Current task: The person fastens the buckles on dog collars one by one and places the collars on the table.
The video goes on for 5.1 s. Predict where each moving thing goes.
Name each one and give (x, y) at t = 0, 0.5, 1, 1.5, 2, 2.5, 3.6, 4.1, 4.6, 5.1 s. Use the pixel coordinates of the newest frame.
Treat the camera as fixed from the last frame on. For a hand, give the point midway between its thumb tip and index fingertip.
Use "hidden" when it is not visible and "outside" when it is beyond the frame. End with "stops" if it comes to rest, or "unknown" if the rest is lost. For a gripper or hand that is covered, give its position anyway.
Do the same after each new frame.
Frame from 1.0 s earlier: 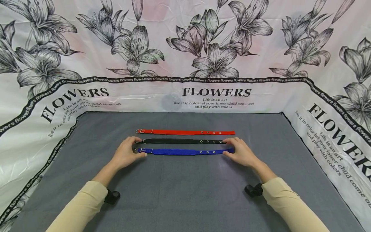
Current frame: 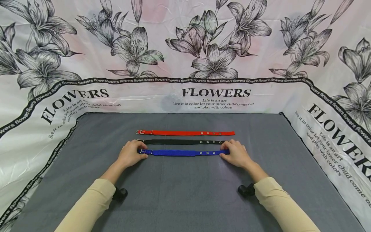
blue dog collar: (184, 153) (184, 153) (184, 151) (184, 142) (185, 143) (185, 146) (186, 157) (188, 160) (190, 164) (189, 164)
left hand: (151, 152) (150, 153) (150, 151) (147, 145) (149, 140) (154, 138) (167, 131) (176, 131) (181, 134) (185, 134)
right hand: (223, 153) (223, 153) (223, 150) (227, 145) (228, 140) (224, 135) (216, 129) (207, 132) (200, 136) (196, 140)

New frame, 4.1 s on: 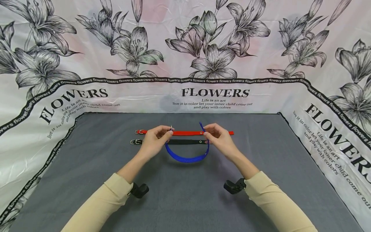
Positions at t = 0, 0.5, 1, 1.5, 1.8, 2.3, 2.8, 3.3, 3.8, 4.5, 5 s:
blue dog collar: (188, 160) (189, 163) (189, 163) (189, 162) (188, 163) (189, 164) (188, 166) (187, 165) (187, 166) (186, 167) (184, 167)
left hand: (176, 131) (181, 133) (185, 134) (188, 137) (188, 139) (189, 140) (189, 137) (187, 136) stops
right hand: (206, 131) (200, 135) (195, 139) (195, 140) (194, 140) (194, 141) (193, 139) stops

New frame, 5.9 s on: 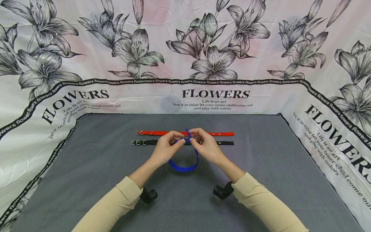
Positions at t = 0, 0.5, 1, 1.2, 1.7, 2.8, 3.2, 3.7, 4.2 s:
blue dog collar: (183, 169) (181, 167) (181, 166) (181, 165) (180, 166) (180, 164) (182, 162) stops
left hand: (187, 139) (187, 138) (188, 139) (188, 138) (187, 138) (184, 133) (180, 130) (186, 134) (184, 133)

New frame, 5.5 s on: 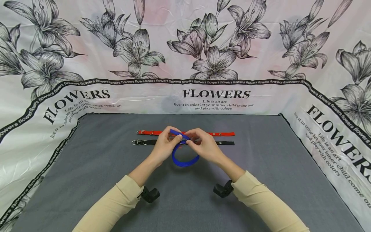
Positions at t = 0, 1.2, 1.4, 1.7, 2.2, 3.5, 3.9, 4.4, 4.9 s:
left hand: (184, 134) (188, 141) (189, 140) (189, 139) (190, 138) (188, 138) stops

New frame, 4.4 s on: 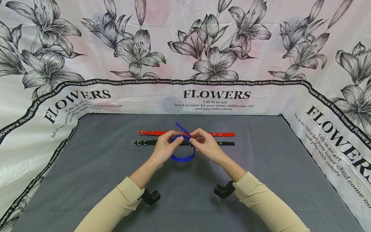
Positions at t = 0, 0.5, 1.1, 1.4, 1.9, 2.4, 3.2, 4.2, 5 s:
blue dog collar: (181, 160) (182, 161) (182, 167) (182, 167) (179, 166) (176, 168) (176, 169) (179, 168) (180, 168)

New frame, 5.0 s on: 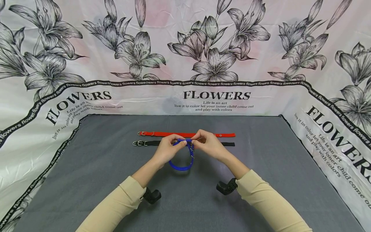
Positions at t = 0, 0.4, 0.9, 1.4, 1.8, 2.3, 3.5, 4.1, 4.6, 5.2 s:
blue dog collar: (180, 168) (181, 169) (181, 169) (179, 165) (177, 161) (176, 161) (153, 167) (141, 171) (135, 174) (134, 175)
left hand: (189, 141) (191, 143) (189, 142) (185, 139) (180, 135) (175, 137) (147, 149) (136, 153) (130, 157) (129, 159)
right hand: (195, 141) (193, 145) (193, 145) (189, 144) (189, 146) (188, 145) (167, 150) (156, 154) (149, 157) (149, 157)

